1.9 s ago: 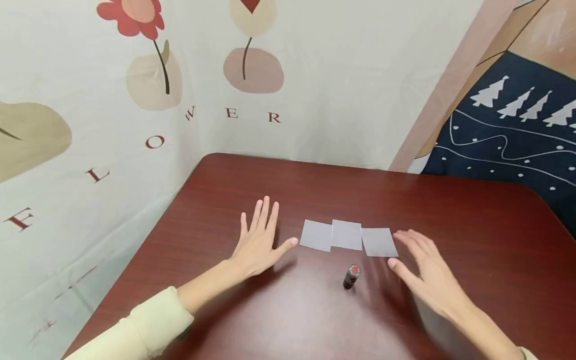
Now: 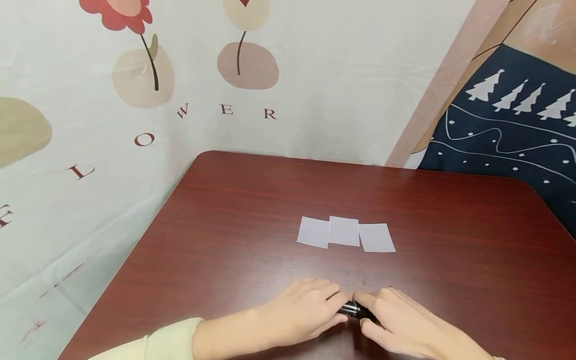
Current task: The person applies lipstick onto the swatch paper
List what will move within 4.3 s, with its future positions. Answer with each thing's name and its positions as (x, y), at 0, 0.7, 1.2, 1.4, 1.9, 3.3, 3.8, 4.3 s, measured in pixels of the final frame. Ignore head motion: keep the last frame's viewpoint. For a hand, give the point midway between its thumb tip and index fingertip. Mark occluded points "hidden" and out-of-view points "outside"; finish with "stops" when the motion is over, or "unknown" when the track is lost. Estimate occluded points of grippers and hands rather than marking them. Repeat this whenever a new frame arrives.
black lipstick tube with red tip: (362, 312) (362, 309) (364, 301) (365, 302) (365, 307) (422, 301) (421, 294) (438, 286)
small clear and black lipstick cap: (346, 307) (344, 304) (345, 296) (345, 298) (344, 302) (294, 266) (285, 272) (265, 261)
left hand: (339, 311) (337, 308) (339, 301) (340, 303) (340, 307) (293, 274) (280, 275) (260, 267)
right hand: (357, 323) (356, 320) (359, 312) (361, 312) (364, 317) (415, 312) (414, 306) (427, 298)

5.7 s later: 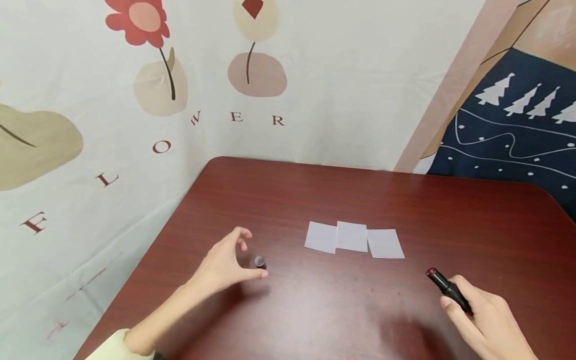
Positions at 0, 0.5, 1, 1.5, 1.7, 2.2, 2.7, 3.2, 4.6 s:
black lipstick tube with red tip: (448, 289) (414, 280) (387, 293) (376, 286) (380, 286) (378, 288) (375, 284) (377, 286) (377, 288)
left hand: (253, 258) (354, 270) (381, 290) (367, 280) stops
right hand: (439, 302) (405, 294) (378, 307) (374, 293) (379, 296) (375, 296) (378, 285) (378, 298) (376, 298)

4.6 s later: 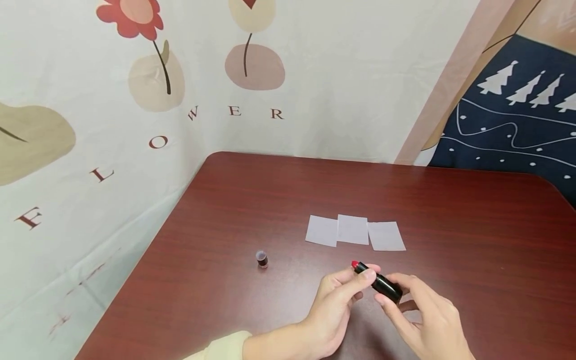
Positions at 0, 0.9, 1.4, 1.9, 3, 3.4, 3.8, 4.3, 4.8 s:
right hand: (378, 291) (378, 293) (380, 293) (384, 295) (384, 300) (384, 302) (384, 299) (378, 295) (382, 284)

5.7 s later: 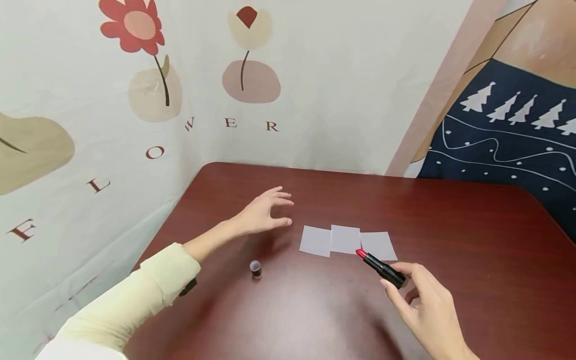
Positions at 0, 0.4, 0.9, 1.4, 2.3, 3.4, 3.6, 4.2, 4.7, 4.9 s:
black lipstick tube with red tip: (383, 269) (378, 269) (372, 265) (366, 264) (350, 239) (330, 227) stops
left hand: (285, 214) (294, 228) (300, 238) stops
right hand: (381, 277) (377, 277) (369, 272) (363, 270) (346, 243) (324, 229) stops

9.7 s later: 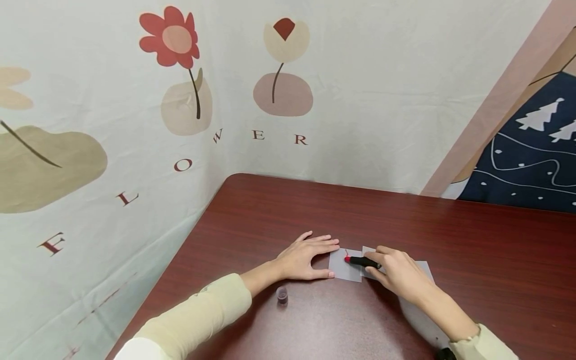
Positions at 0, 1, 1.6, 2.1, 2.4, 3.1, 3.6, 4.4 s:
black lipstick tube with red tip: (363, 262) (362, 264) (362, 265) (362, 268) (362, 269) (362, 271) stops
right hand: (358, 265) (358, 268) (357, 269) (357, 272) (357, 274) (356, 275) (357, 277) (357, 280)

